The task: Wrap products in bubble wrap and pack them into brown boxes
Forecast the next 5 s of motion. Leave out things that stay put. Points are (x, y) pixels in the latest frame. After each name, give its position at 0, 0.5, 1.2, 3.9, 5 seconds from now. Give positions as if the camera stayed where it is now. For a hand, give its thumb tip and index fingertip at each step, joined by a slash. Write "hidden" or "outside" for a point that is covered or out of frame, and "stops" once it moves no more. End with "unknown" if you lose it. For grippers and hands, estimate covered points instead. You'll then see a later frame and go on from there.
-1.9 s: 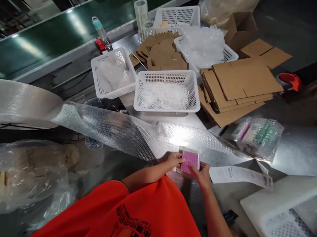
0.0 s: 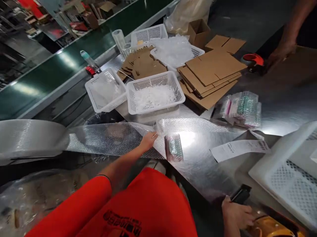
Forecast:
pink and green product packet: (174, 147) (174, 147) (174, 147) (188, 146) (181, 156)
long bubble wrap strip: (119, 139) (119, 139) (107, 134) (106, 140) (106, 140)
black utility knife: (240, 196) (184, 171) (162, 145) (226, 182) (226, 182)
yellow tape dispenser: (275, 228) (275, 228) (275, 228) (275, 228) (235, 222)
left hand: (154, 139)/(159, 135) (156, 128)/(157, 122) (153, 143)/(159, 133) (183, 145)/(184, 143) (175, 158)/(181, 157)
right hand: (229, 191)/(251, 205) (181, 178)/(184, 173) (160, 148)/(162, 150) (181, 147)/(180, 145) (229, 224)/(220, 226)

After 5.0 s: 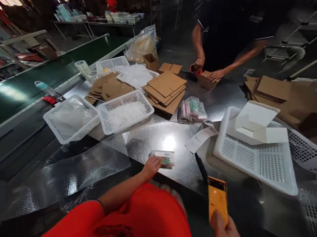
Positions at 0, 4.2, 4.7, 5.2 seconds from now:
pink and green product packet: (163, 159) (168, 147) stops
yellow tape dispenser: (218, 199) hidden hidden (168, 165)
left hand: (159, 164)/(164, 161) (157, 152)/(165, 138) (160, 157)/(165, 146) (161, 156)/(165, 141)

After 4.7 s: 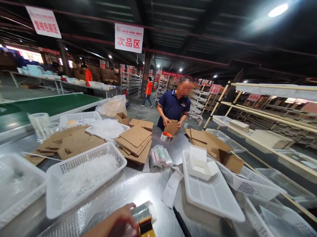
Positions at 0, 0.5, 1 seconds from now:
left hand: (134, 233)/(138, 210) (134, 229)/(138, 202) (134, 229)/(137, 201)

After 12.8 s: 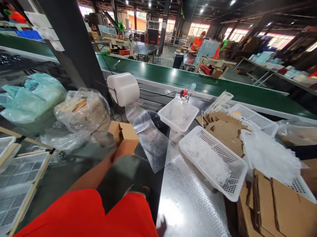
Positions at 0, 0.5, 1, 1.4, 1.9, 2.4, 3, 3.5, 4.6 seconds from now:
long bubble wrap strip: (150, 138) (150, 138) (160, 124) (162, 124) (157, 124) (156, 132) (164, 164) (166, 157) (155, 145)
small open brown box: hidden hidden (146, 152) (149, 135) (155, 137) stops

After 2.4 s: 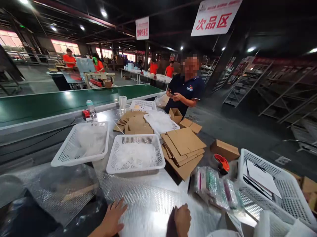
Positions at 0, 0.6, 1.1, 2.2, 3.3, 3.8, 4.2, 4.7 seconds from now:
long bubble wrap strip: (67, 191) (109, 207) (97, 206) (78, 208) (74, 205) (70, 205) (64, 205) (64, 205)
black utility knife: hidden hidden hidden outside (136, 194) (136, 204) (152, 236) outside
left hand: (121, 231)/(128, 205) (131, 213)/(137, 198) (127, 217)/(130, 195) (125, 212)/(134, 192) (131, 199)/(141, 182) (129, 198)/(145, 186) (129, 196)/(145, 184) (142, 192)/(145, 187)

